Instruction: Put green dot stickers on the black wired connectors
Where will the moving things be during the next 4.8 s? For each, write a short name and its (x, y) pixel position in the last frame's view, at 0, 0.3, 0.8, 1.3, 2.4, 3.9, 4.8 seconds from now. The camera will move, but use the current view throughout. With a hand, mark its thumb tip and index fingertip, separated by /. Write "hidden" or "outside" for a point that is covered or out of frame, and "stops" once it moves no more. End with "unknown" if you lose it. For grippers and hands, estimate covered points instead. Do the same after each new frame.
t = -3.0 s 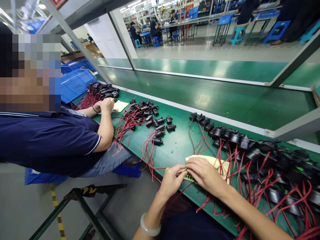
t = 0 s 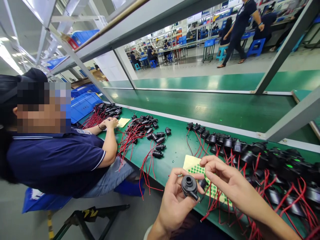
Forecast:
black connector with red wires: (190, 186) (191, 183) (193, 187) (191, 186) (192, 190) (193, 194) (211, 184)
green dot sticker: hidden hidden (202, 191) (196, 191) (196, 195) (197, 195) (208, 178)
left hand: (201, 197)/(189, 180) (199, 188)/(189, 173) (198, 193)/(192, 173) (195, 192)/(190, 172) (198, 196)/(192, 177) (201, 200)/(192, 185) (222, 192)/(211, 178)
right hand: (205, 171)/(208, 182) (216, 185)/(216, 192) (209, 194)/(203, 193) (204, 193)/(199, 188) (210, 200)/(197, 198) (207, 204)/(200, 201) (220, 197)/(217, 175)

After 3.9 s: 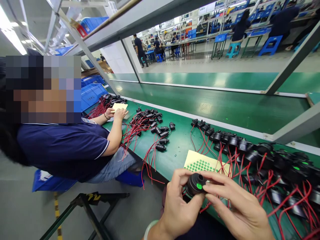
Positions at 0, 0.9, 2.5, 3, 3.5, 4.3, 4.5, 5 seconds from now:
black connector with red wires: (195, 185) (214, 177) outside hidden hidden hidden hidden hidden
green dot sticker: (199, 186) (212, 171) hidden hidden hidden hidden hidden hidden
left hand: (203, 191)/(196, 177) (225, 185)/(214, 172) unknown
right hand: (209, 195)/(203, 191) (222, 190)/(221, 169) outside (273, 205)/(265, 193) (196, 167)/(193, 165) (194, 168)/(192, 165) (194, 168)/(192, 165) (207, 165)/(205, 166)

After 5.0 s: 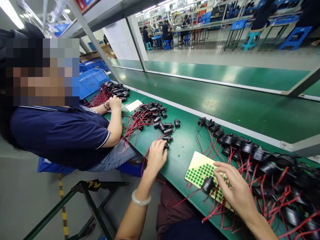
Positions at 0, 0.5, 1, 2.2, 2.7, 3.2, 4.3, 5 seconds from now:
black connector with red wires: (165, 146) (169, 148) (195, 174) (201, 188) (212, 199) (213, 201) (211, 202) (213, 209)
green dot sticker: hidden hidden hidden hidden hidden hidden (216, 205) (217, 214)
left hand: (167, 150)/(170, 144) (168, 151)/(171, 146) (200, 181)/(199, 166) (218, 208)/(208, 190) (229, 226)/(217, 187) (233, 230)/(214, 192) (230, 230)/(212, 193) (231, 236)/(214, 199)
right hand: (216, 173)/(214, 173) (220, 178)/(219, 174) (224, 198)/(244, 173) (226, 225)/(219, 197) (239, 216)/(236, 217) (231, 209)/(225, 209) (239, 214)/(224, 206) (241, 222)/(240, 218)

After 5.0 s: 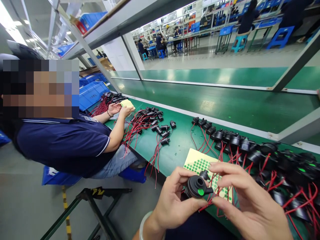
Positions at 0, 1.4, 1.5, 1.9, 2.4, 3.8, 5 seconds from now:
yellow sheet of green dot stickers: (207, 171) (207, 171) (207, 171) (207, 171) (207, 171) (207, 171) (204, 165)
black connector with red wires: (197, 187) (194, 188) (196, 189) (196, 189) (202, 192) (318, 167) (294, 153)
left hand: (211, 207)/(198, 181) (210, 209)/(198, 181) (211, 212)/(199, 182) (209, 205)/(201, 182) (212, 211)/(200, 182) (185, 158)/(183, 159) (190, 152)/(187, 149)
right hand: (216, 193)/(214, 189) (211, 207)/(203, 196) (209, 210)/(200, 199) (202, 210)/(195, 198) (216, 202)/(209, 195) (294, 169)/(314, 149) (295, 166)/(312, 146)

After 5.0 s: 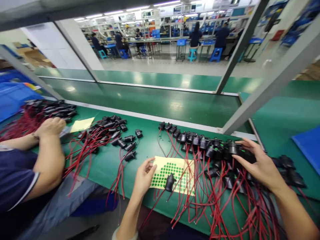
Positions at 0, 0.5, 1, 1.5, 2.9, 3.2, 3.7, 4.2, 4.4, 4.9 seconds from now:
yellow sheet of green dot stickers: (173, 175) (173, 174) (171, 172) (166, 175) (168, 177) (168, 177) (166, 178) (160, 180) (153, 186) (153, 186)
black connector with red wires: (234, 149) (266, 156) (229, 156) hidden hidden hidden hidden hidden hidden hidden
black connector with red wires: (130, 156) (130, 156) (130, 156) (130, 156) (130, 156) (130, 156) (130, 156) (130, 156) (131, 155) (135, 161)
left hand: (159, 164)/(156, 160) (160, 165)/(155, 160) (159, 161)/(157, 157) (157, 162)/(156, 160) (164, 162)/(165, 166) (164, 161)/(165, 166) (163, 161)/(164, 167) (157, 158)/(157, 158) (136, 158)/(137, 153) (136, 165)/(135, 156)
right hand: (236, 156)/(242, 137) (262, 163)/(268, 143) unknown

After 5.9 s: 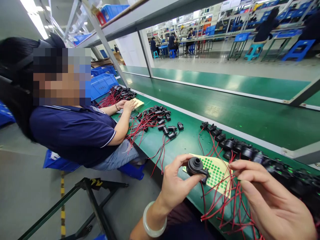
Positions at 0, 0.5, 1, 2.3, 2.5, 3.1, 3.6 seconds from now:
black connector with red wires: (197, 167) (200, 172) (200, 171) (200, 173) (199, 172) (197, 173) (204, 181)
left hand: (203, 174)/(195, 158) (202, 177)/(202, 166) (198, 176)/(202, 165) (197, 178)/(203, 167) (196, 177)/(203, 167) (196, 178)/(200, 167) (202, 185)/(208, 172)
right hand: (239, 181)/(235, 185) (214, 181)/(209, 181) (215, 182)/(207, 175) (216, 182)/(209, 178) (214, 182)/(209, 177) (215, 187)/(204, 179) (213, 184)/(212, 174)

